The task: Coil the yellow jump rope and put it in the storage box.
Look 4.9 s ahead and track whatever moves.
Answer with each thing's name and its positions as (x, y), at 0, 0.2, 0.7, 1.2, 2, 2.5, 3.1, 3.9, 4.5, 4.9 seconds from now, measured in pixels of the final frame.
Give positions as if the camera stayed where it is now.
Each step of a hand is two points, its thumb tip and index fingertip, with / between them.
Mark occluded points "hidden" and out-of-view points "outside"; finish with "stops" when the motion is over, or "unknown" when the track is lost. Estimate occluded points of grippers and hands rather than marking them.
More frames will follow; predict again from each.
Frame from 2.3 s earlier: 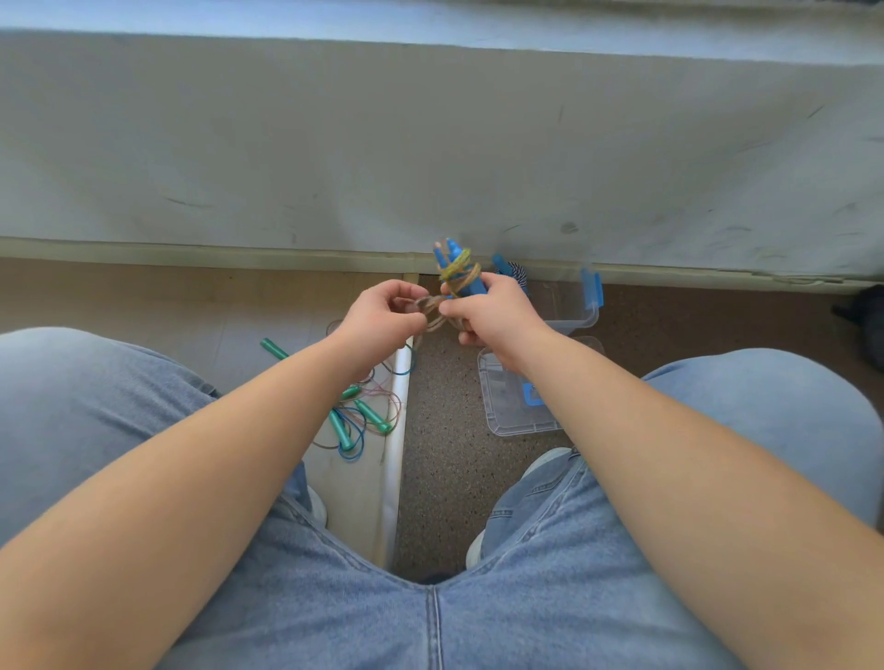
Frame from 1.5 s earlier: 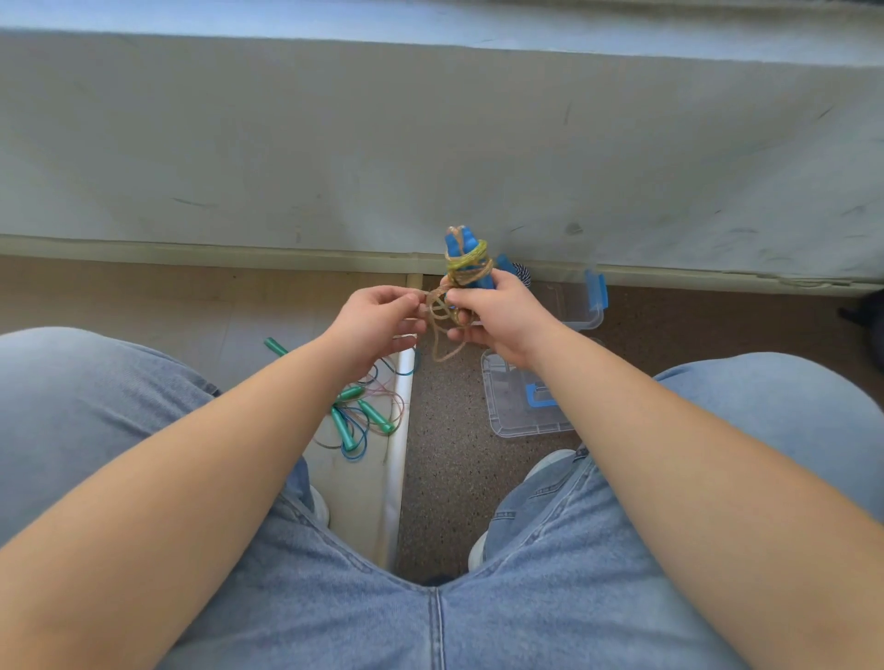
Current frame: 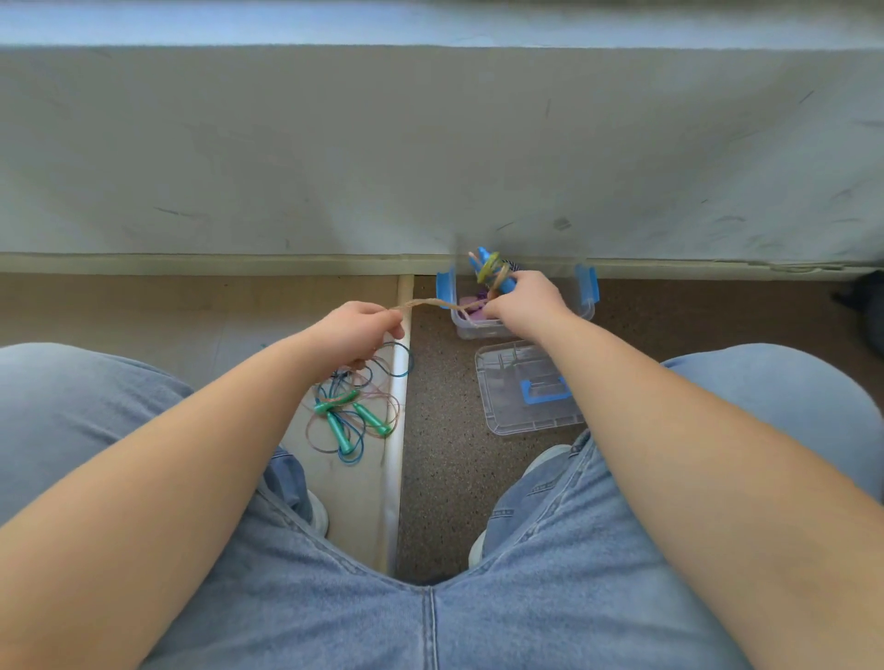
yellow jump rope with blue handles: (492, 275) (467, 274) (439, 280) (425, 371) (449, 328) (428, 292) (412, 377) (417, 325) (436, 318) (438, 320)
left hand: (398, 314)/(400, 338) (390, 363)/(388, 322) (446, 338)/(454, 321) (444, 354)/(406, 356) (448, 342)/(413, 357) (403, 279)/(389, 328) (436, 333)/(380, 343) (418, 297)/(393, 322) (418, 316)/(423, 300) (417, 301)/(424, 289)
right hand: (482, 310)/(486, 299) (448, 320)/(454, 301) (424, 306)/(419, 310) (451, 351)/(448, 357) (477, 343)/(477, 330) (430, 314)/(437, 326) (439, 373)/(442, 371) (406, 328)/(396, 313) (435, 287)/(432, 297) (442, 291)/(425, 274)

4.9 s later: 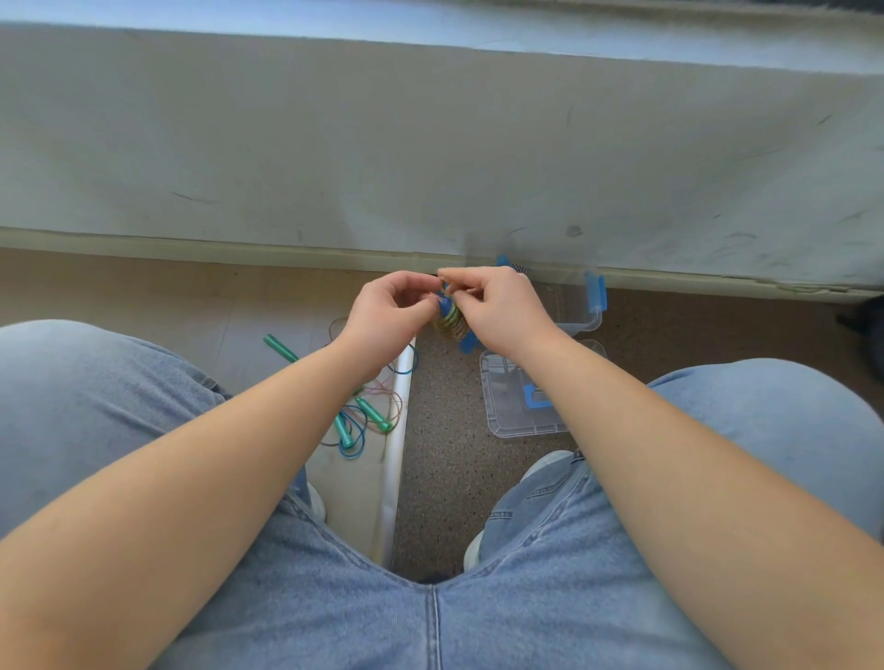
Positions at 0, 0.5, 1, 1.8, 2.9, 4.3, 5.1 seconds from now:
yellow jump rope with blue handles: (452, 318) (447, 333) (429, 320) (453, 307) (438, 330) (447, 317) (446, 328)
left hand: (432, 298)/(440, 286) (431, 307)/(446, 296) (409, 295)/(424, 292) (434, 306)/(442, 303) (436, 291)/(440, 289) (434, 290)/(435, 283) (422, 307)/(429, 303)
right hand: (457, 289)/(442, 272) (468, 303)/(435, 297) (453, 296)/(430, 292) (465, 279)/(459, 271) (446, 297)/(425, 289) (456, 286)/(445, 281) (447, 298)/(462, 286)

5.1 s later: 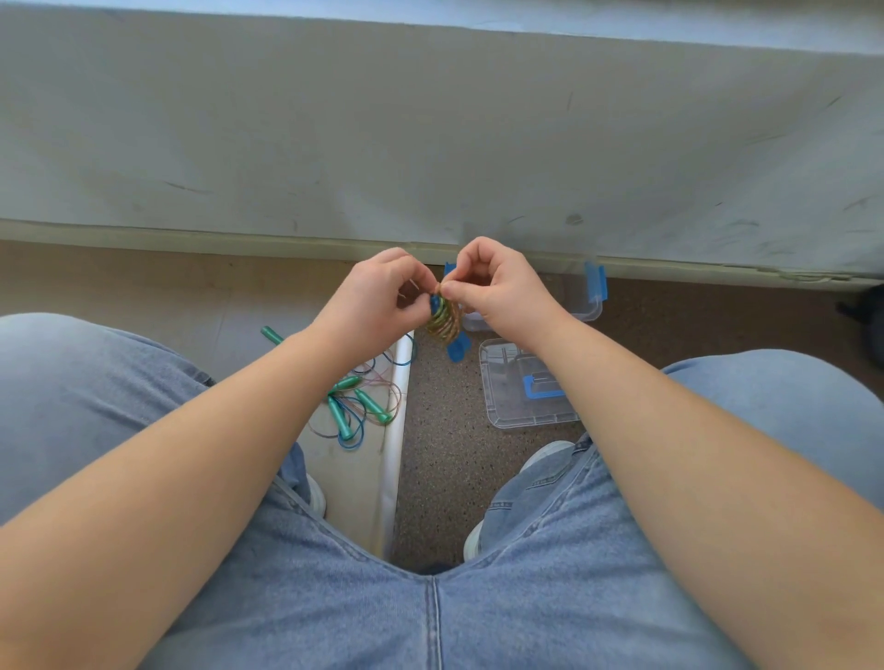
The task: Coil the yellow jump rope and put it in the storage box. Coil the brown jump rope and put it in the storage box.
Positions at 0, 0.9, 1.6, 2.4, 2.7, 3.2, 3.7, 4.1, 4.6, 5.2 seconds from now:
yellow jump rope with blue handles: (445, 319) (438, 323) (441, 309) (449, 298) (467, 285) (492, 276) (480, 290) stops
brown jump rope with green handles: (367, 398) (367, 398) (367, 398) (367, 398) (367, 398) (367, 398) (367, 398) (367, 398) (367, 398) (352, 343)
blue jump rope with green handles: (343, 410) (343, 410) (343, 410) (343, 410) (343, 410) (343, 410) (343, 410) (344, 343) (349, 358) (355, 359)
left hand: (420, 297)/(427, 294) (407, 285)/(410, 285) (417, 281)/(395, 264) (423, 259)/(398, 251) (442, 256)/(436, 242) (447, 268)/(443, 253) (384, 316)/(383, 311) (329, 334)/(314, 322) (324, 362)/(321, 360) (338, 301)/(344, 305)
right hand: (446, 288)/(460, 275) (438, 326)/(422, 298) (429, 325)/(430, 297) (435, 309)/(446, 279) (453, 288)/(468, 265) (480, 262)/(500, 251) (420, 315)/(415, 319) (373, 337)/(372, 332) (398, 342)/(396, 337) (400, 308)/(399, 311)

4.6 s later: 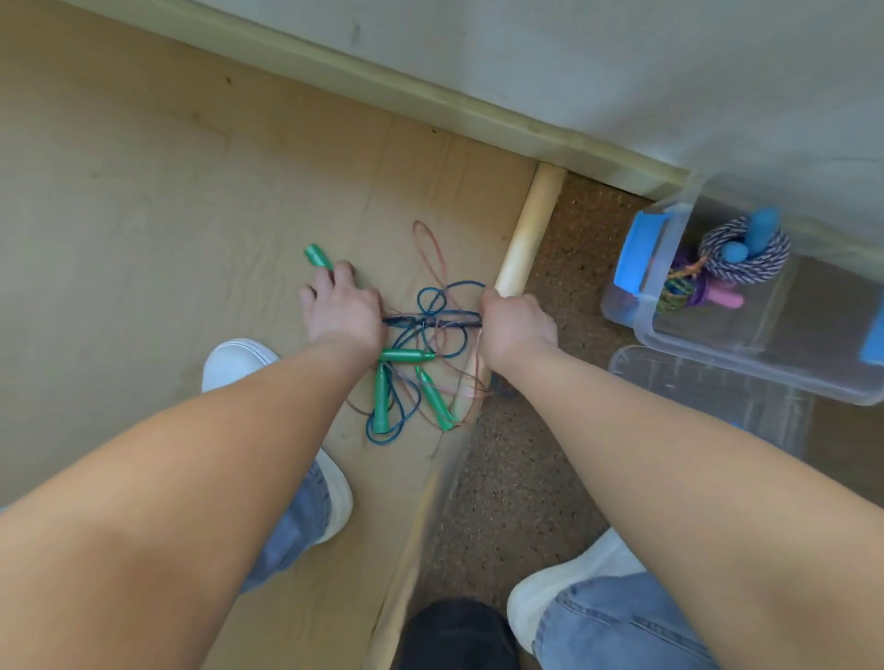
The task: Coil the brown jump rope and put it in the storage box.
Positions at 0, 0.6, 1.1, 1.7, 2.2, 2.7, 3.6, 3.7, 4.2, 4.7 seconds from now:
brown jump rope with green handles: (430, 370) (428, 321) (547, 313) (746, 577) (770, 616) (768, 627) outside (763, 537) (770, 585) (695, 601)
left hand: (374, 318)/(369, 307) (423, 256)/(430, 259) (530, 283)/(565, 276) (752, 381)/(797, 461) (701, 550)/(857, 314) outside/(760, 634) outside outside (797, 571)/(725, 657) outside
right hand: (497, 318)/(494, 303) (531, 294)/(522, 286) (508, 363)/(554, 256) (710, 546)/(677, 521) outside/(747, 645) outside outside (830, 611)/(822, 571) outside (734, 619)/(708, 569)

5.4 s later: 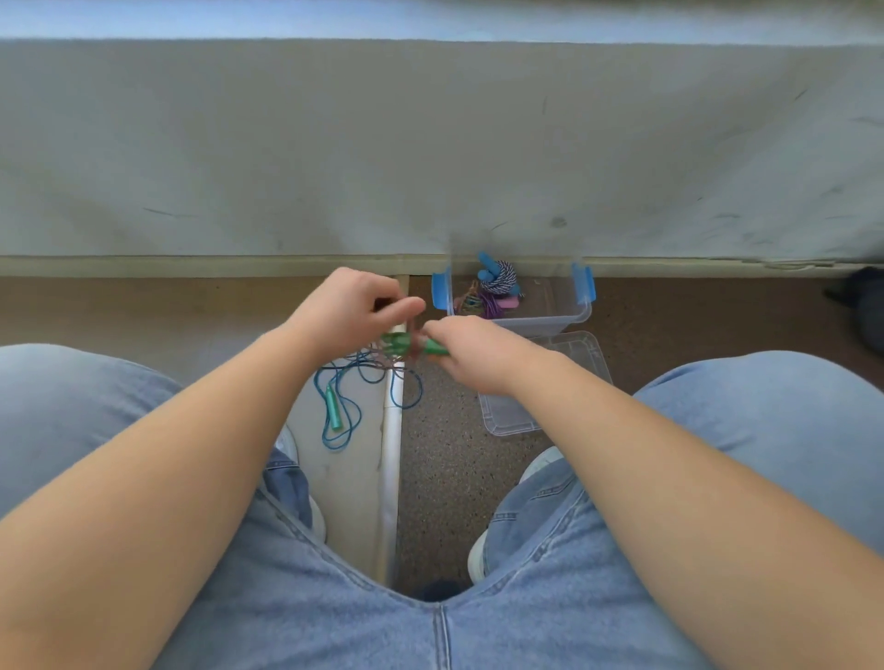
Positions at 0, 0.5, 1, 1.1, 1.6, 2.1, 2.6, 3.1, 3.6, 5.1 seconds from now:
brown jump rope with green handles: (414, 344) (455, 327) (430, 286) (448, 284) (430, 274) (398, 333) (445, 337) (437, 279) (413, 358) (433, 298)
left hand: (416, 294)/(388, 323) (449, 334)/(424, 345) (410, 295)/(405, 337) (429, 320)/(410, 349) (408, 291)/(386, 327) (416, 288)/(379, 327) (448, 314)/(405, 328) (417, 296)/(409, 332) (443, 335)/(386, 333) (419, 288)/(422, 289)
right hand: (435, 352)/(436, 352) (472, 338)/(467, 333) (432, 301)/(441, 312) (451, 303)/(458, 308) (426, 292)/(432, 302) (399, 356)/(393, 353) (446, 347)/(443, 342) (425, 297)/(438, 305) (425, 365)/(416, 360) (446, 280)/(448, 318)

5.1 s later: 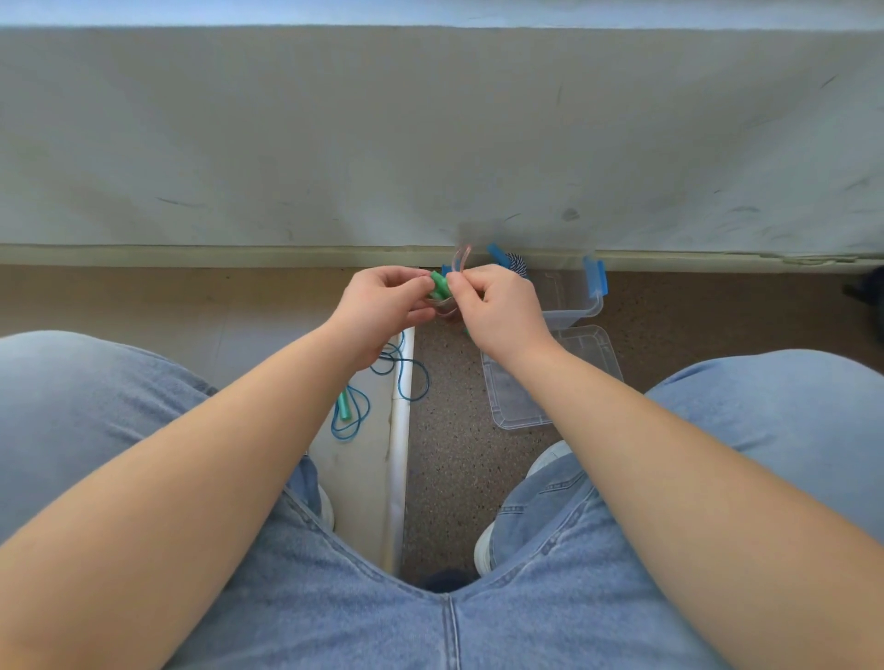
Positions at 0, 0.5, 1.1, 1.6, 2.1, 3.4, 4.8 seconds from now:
brown jump rope with green handles: (443, 290) (449, 306) (457, 303) (457, 298) (450, 303) (436, 307) (463, 321)
left hand: (429, 280)/(433, 281) (431, 285)/(441, 271) (436, 279)/(444, 270) (436, 264)/(443, 260) (434, 265)/(437, 256) (404, 276)/(439, 273) (411, 290)/(421, 278)
right hand: (456, 272)/(458, 310) (455, 274)/(443, 258) (472, 263)/(457, 263) (453, 264)/(445, 249) (455, 267)/(447, 276) (439, 291)/(434, 257) (441, 305)/(453, 287)

